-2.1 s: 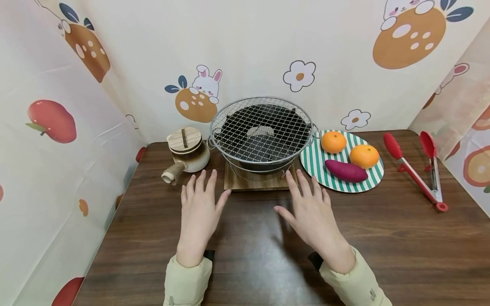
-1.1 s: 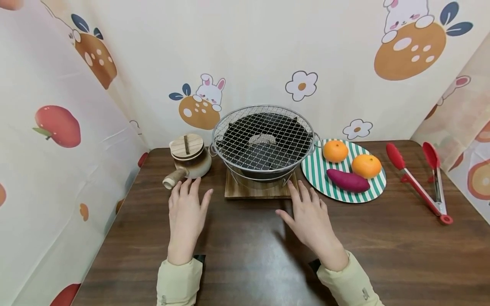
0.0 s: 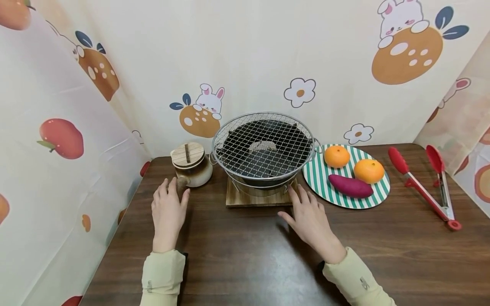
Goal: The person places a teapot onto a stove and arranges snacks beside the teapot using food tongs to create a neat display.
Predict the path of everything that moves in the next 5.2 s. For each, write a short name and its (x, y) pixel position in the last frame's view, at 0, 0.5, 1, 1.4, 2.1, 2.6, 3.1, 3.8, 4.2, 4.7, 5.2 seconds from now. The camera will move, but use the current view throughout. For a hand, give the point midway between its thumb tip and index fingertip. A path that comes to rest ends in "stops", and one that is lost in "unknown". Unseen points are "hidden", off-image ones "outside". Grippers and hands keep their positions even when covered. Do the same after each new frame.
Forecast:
ceramic teapot with wooden lid: (191, 167) (191, 167) (191, 167) (191, 166) (191, 166) (191, 167) (192, 167) (187, 158) (183, 152) (181, 144) (180, 135)
left hand: (180, 185) (177, 183) (175, 183) (177, 182) (179, 182) (179, 183) (180, 183) (175, 175) (170, 169) (166, 162) (163, 152)

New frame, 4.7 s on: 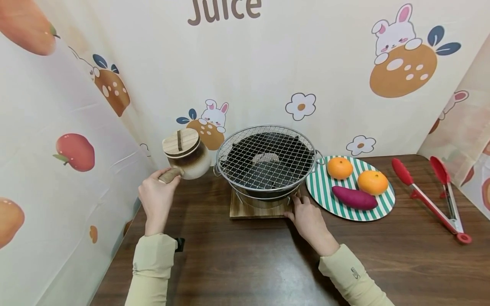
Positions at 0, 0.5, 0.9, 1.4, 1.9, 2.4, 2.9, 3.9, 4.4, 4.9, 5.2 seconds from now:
ceramic teapot with wooden lid: (187, 155) (186, 146) (189, 141) (193, 137) (200, 133) (209, 131) (216, 131) (236, 131) stops
left hand: (172, 172) (169, 162) (171, 157) (175, 153) (181, 149) (190, 147) (198, 145) (216, 142) stops

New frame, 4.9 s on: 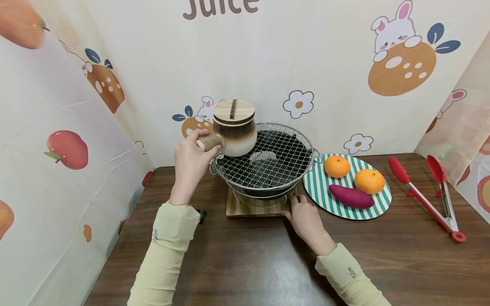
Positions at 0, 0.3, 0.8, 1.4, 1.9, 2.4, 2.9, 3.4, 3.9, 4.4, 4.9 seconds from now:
left hand: (213, 139) (214, 138) (217, 136) (211, 135) (207, 152) (205, 176) (219, 193) (231, 199) (237, 202) stops
right hand: (286, 204) (286, 204) (286, 204) (286, 204) (286, 204) (286, 204) (286, 204) (286, 204) (286, 204) (287, 203) (310, 201)

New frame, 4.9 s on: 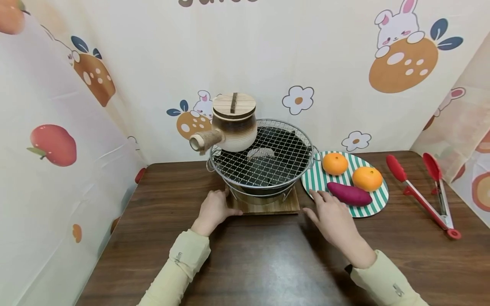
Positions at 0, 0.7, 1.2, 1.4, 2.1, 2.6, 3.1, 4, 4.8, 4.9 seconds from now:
red and steel food tongs: (429, 196) (429, 196) (429, 196) (429, 196) (429, 196) (429, 196) (427, 191) (435, 189) (423, 185) (420, 186)
right hand: (309, 200) (365, 196) (392, 193) (400, 192) (421, 194) (427, 196) (434, 194) (444, 197) (431, 196) (427, 195)

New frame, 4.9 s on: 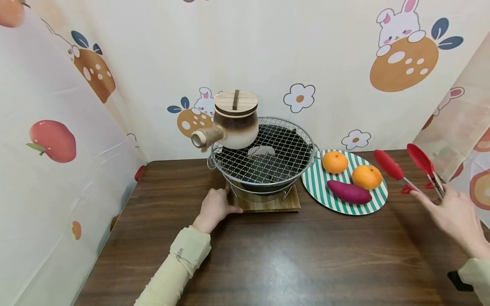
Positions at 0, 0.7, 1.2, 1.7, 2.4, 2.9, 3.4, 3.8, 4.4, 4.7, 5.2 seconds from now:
red and steel food tongs: (423, 183) (404, 190) (392, 197) (386, 203) (382, 207) (380, 206) (384, 199) (386, 184) (381, 156) (374, 149) (352, 142)
purple sweet potato: (350, 192) (350, 192) (350, 192) (350, 192) (349, 188) (349, 187) (352, 178) (354, 164) (346, 135) (339, 129) (318, 126)
right hand: (426, 194) (413, 204) (401, 204) (398, 208) (393, 211) (391, 212) (394, 204) (399, 191) (394, 160) (387, 153) (365, 146)

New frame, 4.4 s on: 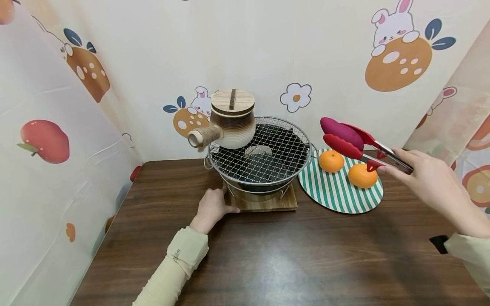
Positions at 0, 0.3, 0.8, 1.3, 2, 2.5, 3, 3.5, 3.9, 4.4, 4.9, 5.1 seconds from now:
red and steel food tongs: (377, 155) (370, 148) (349, 141) (330, 142) (316, 140) (314, 140) (314, 139) (323, 134) (346, 130) (372, 141) (389, 161) (391, 166)
purple sweet potato: (342, 134) (335, 128) (315, 125) (297, 128) (285, 129) stops
right hand: (389, 159) (383, 152) (361, 145) (340, 144) (326, 141) (323, 140) (324, 140) (333, 135) (358, 132) (385, 144) (400, 169) (403, 177)

